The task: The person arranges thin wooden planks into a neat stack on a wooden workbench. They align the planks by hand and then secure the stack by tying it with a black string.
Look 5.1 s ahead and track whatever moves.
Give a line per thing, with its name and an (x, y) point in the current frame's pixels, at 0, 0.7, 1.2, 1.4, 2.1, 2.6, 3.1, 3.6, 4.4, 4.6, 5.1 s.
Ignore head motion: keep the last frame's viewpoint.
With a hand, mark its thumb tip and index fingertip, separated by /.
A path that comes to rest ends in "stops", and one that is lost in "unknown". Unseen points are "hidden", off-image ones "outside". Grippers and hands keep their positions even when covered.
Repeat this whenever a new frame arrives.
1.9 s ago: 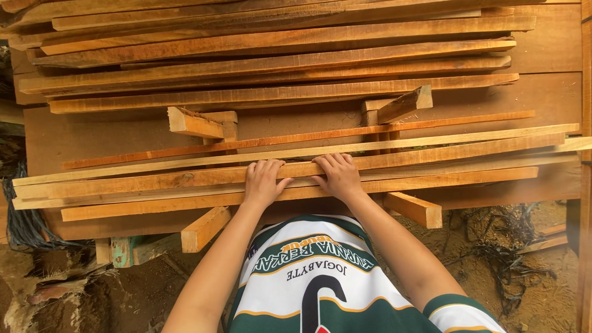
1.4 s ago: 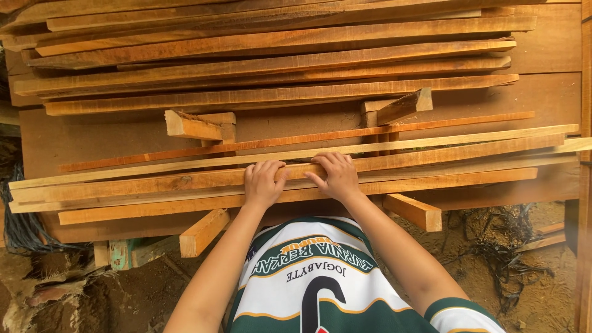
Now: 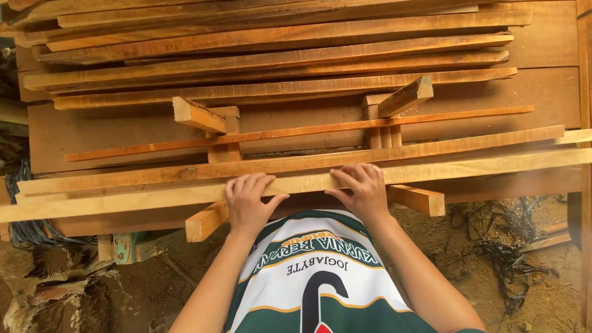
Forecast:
reddish-orange wooden plank: (302, 130) (302, 130) (302, 130) (302, 130) (302, 130) (302, 130) (299, 133) (305, 139) (308, 179) (307, 176) (307, 175)
golden-brown wooden plank: (296, 164) (296, 164) (296, 164) (296, 164) (296, 164) (292, 166) (298, 149) stops
left hand: (288, 196)/(274, 177) (285, 200)/(277, 185) (281, 202)/(276, 194) (283, 202)/(279, 191) (282, 202)/(281, 186) (283, 201)/(281, 183) (287, 202)/(283, 183) (288, 203)/(283, 185) (277, 190)/(270, 175) (282, 196)/(269, 174) (285, 190)/(273, 173)
right hand: (327, 190)/(331, 172) (327, 197)/(328, 180) (327, 194)/(328, 186) (321, 198)/(326, 188) (322, 200)/(321, 185) (304, 179)/(306, 157) (306, 149)/(307, 144) (304, 142)/(313, 131) (316, 180)/(319, 171) (313, 177)/(318, 168) (311, 181)/(318, 170)

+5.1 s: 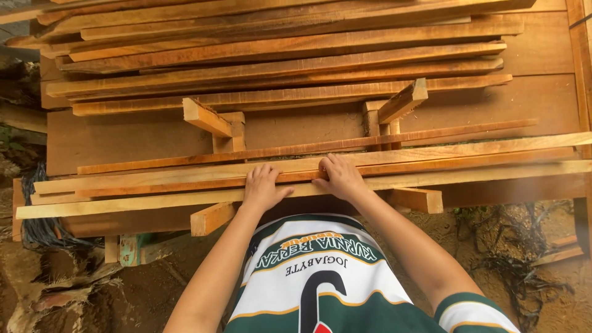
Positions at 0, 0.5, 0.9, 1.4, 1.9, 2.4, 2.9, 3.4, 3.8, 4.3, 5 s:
golden-brown wooden plank: (310, 147) (310, 147) (310, 147) (301, 147) (305, 151) (306, 157) (300, 161) (303, 158) (299, 159) (298, 162) (308, 155)
left hand: (291, 189)/(280, 173) (288, 189)/(280, 172) (293, 197)/(281, 168) (297, 200)/(289, 170) (298, 200)/(292, 171) (302, 176)/(283, 147) (301, 194)/(279, 154) (290, 198)/(284, 154) (290, 199)/(284, 156) (296, 182)/(282, 158) (292, 177)/(284, 155)
right hand: (317, 181)/(323, 170) (315, 182)/(315, 171) (311, 175)/(311, 166) (304, 157)/(310, 152) (305, 152)/(310, 148) (313, 158)/(313, 153) (306, 155)/(315, 159) (292, 163)/(318, 160) (293, 164)/(318, 162) (302, 166)/(311, 156) (300, 162)/(304, 149)

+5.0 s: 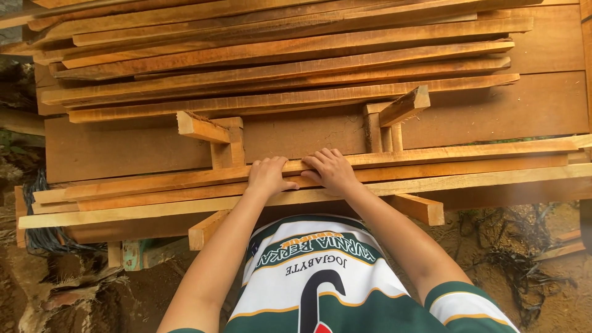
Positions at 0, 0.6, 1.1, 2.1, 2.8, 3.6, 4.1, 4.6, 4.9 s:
long pale wooden plank: (310, 195) (310, 195) (310, 195) (310, 195) (310, 195) (306, 196) (306, 169) stops
reddish-orange wooden plank: (316, 179) (316, 179) (316, 179) (316, 179) (316, 179) (315, 182) (312, 157) (308, 151) (308, 158)
golden-brown wooden plank: (310, 165) (315, 170) (313, 166) (309, 170) (318, 166) (311, 168) (308, 144) (306, 138) (306, 145)
left hand: (294, 186)/(286, 163) (305, 197)/(284, 167) (310, 202)/(288, 161) (302, 206)/(299, 170) (276, 215)/(280, 225) (262, 180)/(262, 188) (251, 152)/(260, 160) (294, 130)/(293, 129) (297, 125)/(288, 140)
right hand: (301, 172)/(305, 160) (299, 165)/(317, 169) (296, 158)/(325, 165) (292, 160)/(322, 167) (356, 204)/(351, 213) (362, 171)/(356, 178) (359, 140)/(353, 152) (324, 130)/(328, 129) (309, 110)/(335, 128)

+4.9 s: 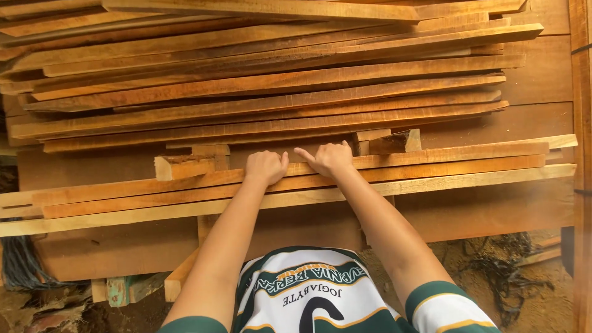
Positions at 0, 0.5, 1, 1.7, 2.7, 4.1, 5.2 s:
long pale wooden plank: (296, 198) (293, 200) (294, 202) (294, 202) (393, 221) (382, 230) (382, 230)
reddish-orange wooden plank: (298, 183) (296, 184) (309, 195) stops
golden-brown wooden plank: (296, 169) (294, 170) (306, 179) stops
left hand: (284, 156)/(276, 169) (281, 158)/(276, 162) (296, 207)/(280, 178) (323, 202)/(297, 174) (470, 208)/(473, 168) (470, 209)/(479, 168) (475, 210)/(487, 168)
right hand: (295, 147)/(323, 160) (301, 150)/(319, 162) (312, 215)/(331, 187) (373, 218)/(375, 187) outside (558, 175)/(560, 165) (536, 197)/(526, 191)

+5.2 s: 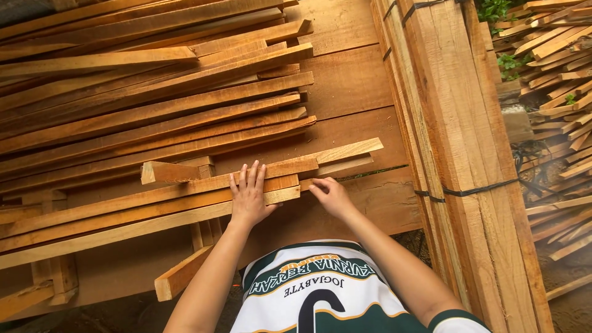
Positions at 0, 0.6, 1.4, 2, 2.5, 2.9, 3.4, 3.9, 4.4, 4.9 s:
light tan wooden plank: (350, 151) (331, 155) (299, 163) (295, 163) (298, 162) (305, 162) stops
right hand: (310, 187)/(312, 183) (341, 152)/(360, 147) (323, 164)/(332, 159) (324, 167)/(324, 154) (324, 163)/(322, 157) (345, 161)/(342, 160) (332, 176)/(334, 160) (323, 178)/(315, 189) (319, 171)/(309, 173) (315, 168)/(309, 169)

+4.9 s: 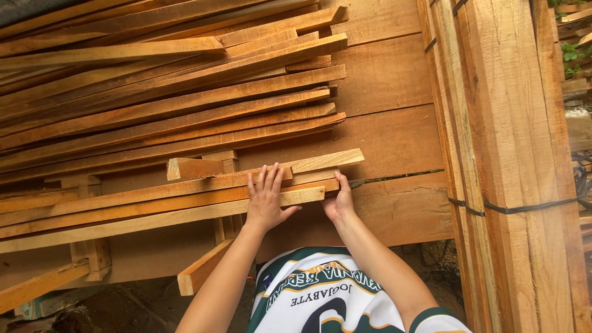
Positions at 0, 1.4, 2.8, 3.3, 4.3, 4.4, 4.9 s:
long pale wooden plank: (133, 223) (152, 238) (146, 235) (146, 235) (146, 235) (145, 235) (133, 242)
reddish-orange wooden plank: (139, 207) (150, 221) (149, 218) (149, 218) (149, 218) (150, 219) (138, 225)
left hand: (297, 210)/(282, 169) (288, 214)/(280, 171) (287, 211)/(279, 169) (285, 210)/(278, 169) (289, 213)/(282, 170) stops
right hand: (337, 170)/(331, 169) (343, 184)/(355, 172) (352, 174)/(356, 171) (358, 175)/(356, 170) (384, 177)/(378, 181) (375, 178)/(370, 182) (358, 182)/(353, 190)

